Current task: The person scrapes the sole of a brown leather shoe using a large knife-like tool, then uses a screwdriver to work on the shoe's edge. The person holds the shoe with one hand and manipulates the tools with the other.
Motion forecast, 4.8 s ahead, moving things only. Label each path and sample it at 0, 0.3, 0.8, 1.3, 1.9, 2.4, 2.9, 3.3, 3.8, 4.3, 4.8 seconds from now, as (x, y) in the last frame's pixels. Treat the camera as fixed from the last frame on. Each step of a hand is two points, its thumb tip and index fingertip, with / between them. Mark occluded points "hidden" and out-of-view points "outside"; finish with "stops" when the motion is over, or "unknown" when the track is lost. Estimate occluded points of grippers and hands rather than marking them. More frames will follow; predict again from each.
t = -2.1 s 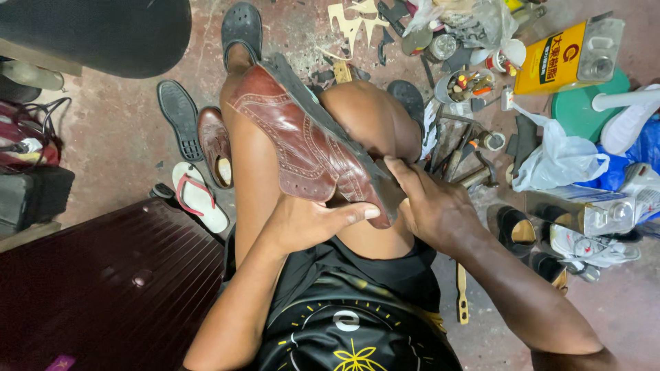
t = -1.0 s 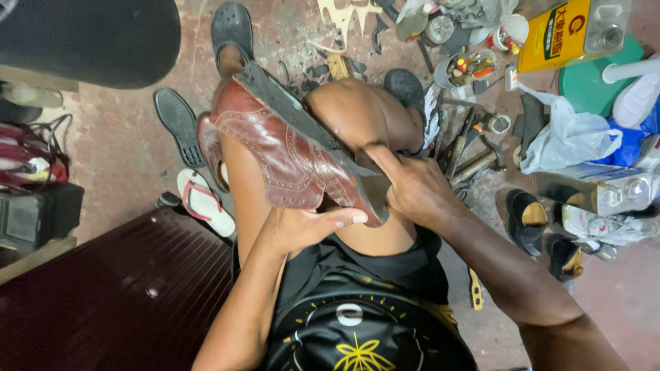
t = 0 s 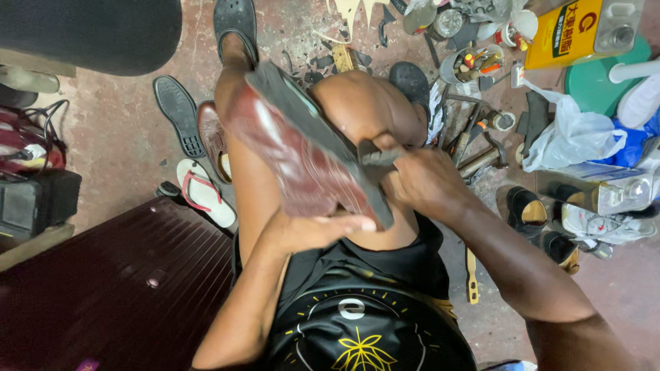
brown leather brogue shoe with worn dark sole: (304, 149) (309, 159) (311, 152) (299, 142) (334, 169) (312, 165) (219, 188) (184, 118) (270, 49) (224, 41) (234, 55)
large curved-blade knife: (377, 160) (385, 147) (396, 216) (385, 209) (385, 166) (471, 161) (455, 168) (454, 25) (400, 19) (388, 14) (367, 16)
left hand: (373, 230)/(368, 206) (367, 238)/(365, 220) (373, 232)/(362, 191) (356, 226)/(354, 198) (382, 243)/(373, 211) (333, 222)/(327, 167) (181, 232)/(192, 143) (204, 189)/(195, 64) (301, 113)/(325, 81) (243, 93)/(275, 27) (222, 77)/(215, 19)
right hand: (389, 180)/(380, 159) (378, 148)/(368, 131) (394, 222)/(390, 171) (414, 208)/(383, 166) (404, 183)/(395, 153) (435, 172)/(413, 164) (411, 195)/(391, 174) (360, 97)/(329, 67) (333, 71)/(336, 32) (337, 42)/(318, 36) (306, 58)/(303, 28)

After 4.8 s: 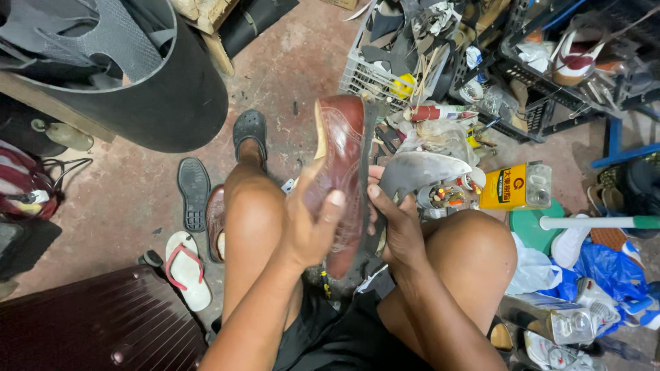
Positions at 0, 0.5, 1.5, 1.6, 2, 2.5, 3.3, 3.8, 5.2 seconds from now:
brown leather brogue shoe with worn dark sole: (342, 180) (290, 174) (321, 181) (322, 165) (327, 142) (287, 142) (303, 137) (338, 143) (393, 177)
large curved-blade knife: (412, 173) (407, 180) (469, 158) (471, 157) (465, 168) (377, 204) (412, 177) (473, 176) (577, 206)
left hand: (335, 191)/(333, 159) (259, 156)/(294, 138) (278, 163)/(347, 154) (266, 161)/(351, 146) (338, 202)/(347, 169) (254, 164)/(293, 143) (266, 168)/(304, 142) (338, 191)/(348, 190) (369, 209)/(382, 178)
right hand: (373, 188)/(367, 169) (388, 179)/(381, 163) (414, 168)/(409, 148) (414, 165)/(408, 162) (399, 163)/(399, 164) (335, 207)/(347, 189) (377, 171)/(363, 171) (387, 173)/(378, 167) (421, 189)/(443, 157)

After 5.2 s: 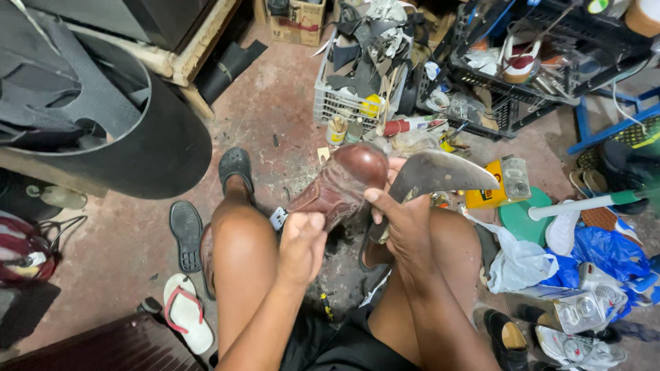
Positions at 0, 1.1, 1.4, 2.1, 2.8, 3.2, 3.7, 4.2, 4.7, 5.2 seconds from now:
brown leather brogue shoe with worn dark sole: (340, 185) (294, 255) (314, 238) (228, 223) (221, 195) (217, 169) (229, 171) (239, 207) (290, 236) (294, 260)
large curved-blade knife: (428, 175) (391, 178) (417, 177) (385, 176) (321, 253) (310, 217) (321, 224) stops
yellow and black screwdriver: (326, 302) (326, 302) (326, 302) (326, 302) (326, 302) (326, 302) (316, 289) (312, 242) (332, 246) (321, 263)
left hand: (319, 216)/(334, 188) (266, 269)/(301, 217) (286, 260)/(314, 210) (178, 220)/(190, 208) (184, 190)/(196, 176) (189, 174)/(199, 166) (193, 164)/(211, 156) (222, 191)/(234, 195) (276, 212)/(281, 218) (284, 236)/(285, 239)
right hand: (367, 192)/(384, 162) (346, 193)/(341, 178) (360, 190)/(358, 167) (364, 192)/(347, 188) (301, 267)/(302, 253) (308, 223)/(313, 219) (301, 287)/(311, 284) (300, 244)/(300, 242) (330, 252)/(330, 242) (316, 255)/(316, 253)

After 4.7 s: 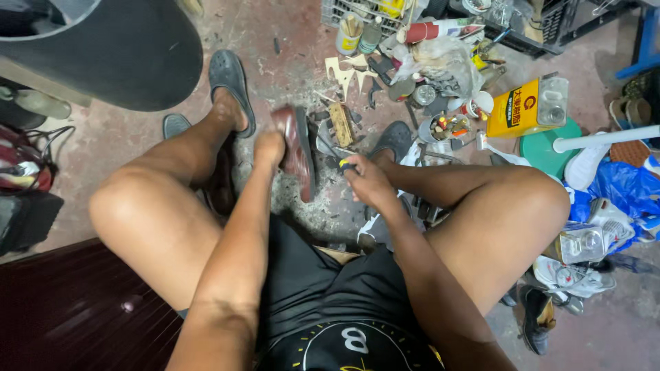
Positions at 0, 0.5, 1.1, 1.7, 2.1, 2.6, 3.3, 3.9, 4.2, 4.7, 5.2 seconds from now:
brown leather brogue shoe with worn dark sole: (296, 149) (300, 177) (299, 171) (299, 163) (297, 142) (306, 166) (292, 92) (301, 72) (354, 42) (261, 44) (180, 0)
yellow and black screwdriver: (341, 163) (328, 195) (318, 198) (316, 185) (321, 189) (327, 193) (355, 174) (316, 158) stops
left hand: (280, 121)/(285, 129) (289, 152)/(290, 156) (294, 128)/(286, 139) (302, 122)/(294, 129) (302, 115)/(295, 122) (304, 132)/(303, 135) (239, 50)/(257, 51) (196, 41)/(231, 36) (280, 54)/(314, 60) (211, 35)/(245, 23) (149, 20)/outside
right hand: (340, 168)/(340, 157) (324, 172)/(324, 170) (312, 163)/(311, 151) (309, 147)/(306, 140) (303, 152)/(305, 149) (324, 158)/(317, 152) (365, 184)/(363, 166) (398, 58)/(341, 67) outside outside (304, 122)/(308, 116)

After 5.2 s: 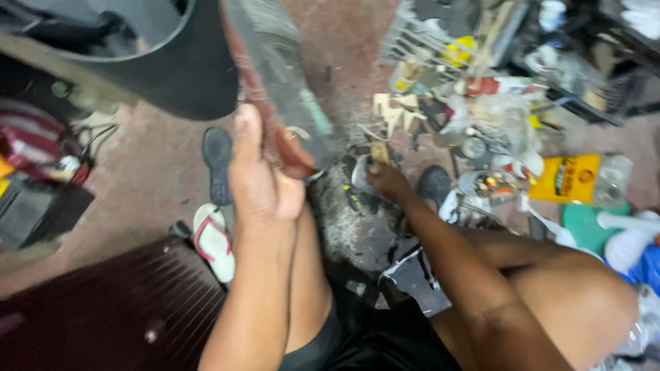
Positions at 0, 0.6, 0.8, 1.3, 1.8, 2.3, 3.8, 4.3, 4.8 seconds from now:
brown leather brogue shoe with worn dark sole: (280, 88) (278, 108) (284, 102) (297, 135) (358, 165) (405, 261) (388, 246) (402, 266) (399, 259)
large curved-blade knife: (362, 173) (363, 176) (359, 173) (355, 165) (570, 158) (581, 297) (411, 281) (431, 279) (421, 306)
left hand: (245, 110)/(261, 73) (240, 101)/(261, 90) (249, 101)/(267, 87) (270, 120)/(289, 116) (322, 140)/(350, 146) (382, 250)/(403, 240) (360, 250)/(387, 234) (382, 277)/(406, 266) (371, 270)/(399, 256)
right hand: (355, 176)/(358, 168) (367, 190)/(381, 172) (364, 190)/(369, 176) (355, 182)/(347, 178) (524, 276)/(536, 227) (538, 357)/(543, 333) (425, 292)/(433, 253) (438, 310)/(437, 283) (446, 316)/(453, 296)

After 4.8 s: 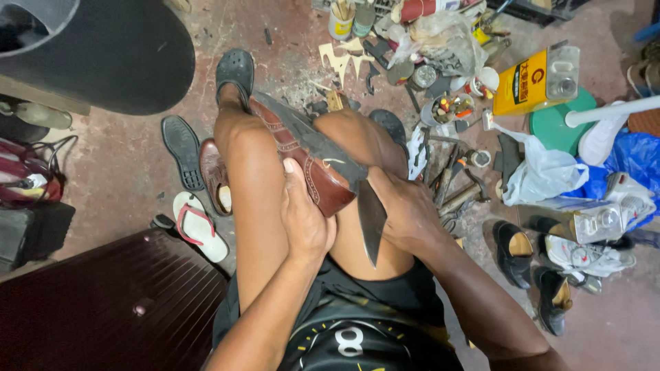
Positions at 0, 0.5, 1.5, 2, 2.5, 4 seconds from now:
brown leather brogue shoe with worn dark sole: (309, 155) (307, 148) (309, 146) (303, 145) (298, 149) (297, 143)
large curved-blade knife: (371, 214) (370, 212) (378, 202) (373, 197) (368, 187) (358, 184)
left hand: (283, 168)/(312, 154) (279, 165)/(306, 144) (347, 190)/(339, 166) (351, 198)/(339, 172) (345, 200)/(335, 175) (340, 193)/(329, 155)
right hand: (374, 203)/(373, 182) (368, 196)/(365, 163) (393, 209)/(376, 170) (369, 190)/(357, 159) (357, 191)/(355, 190) (354, 185)/(353, 150)

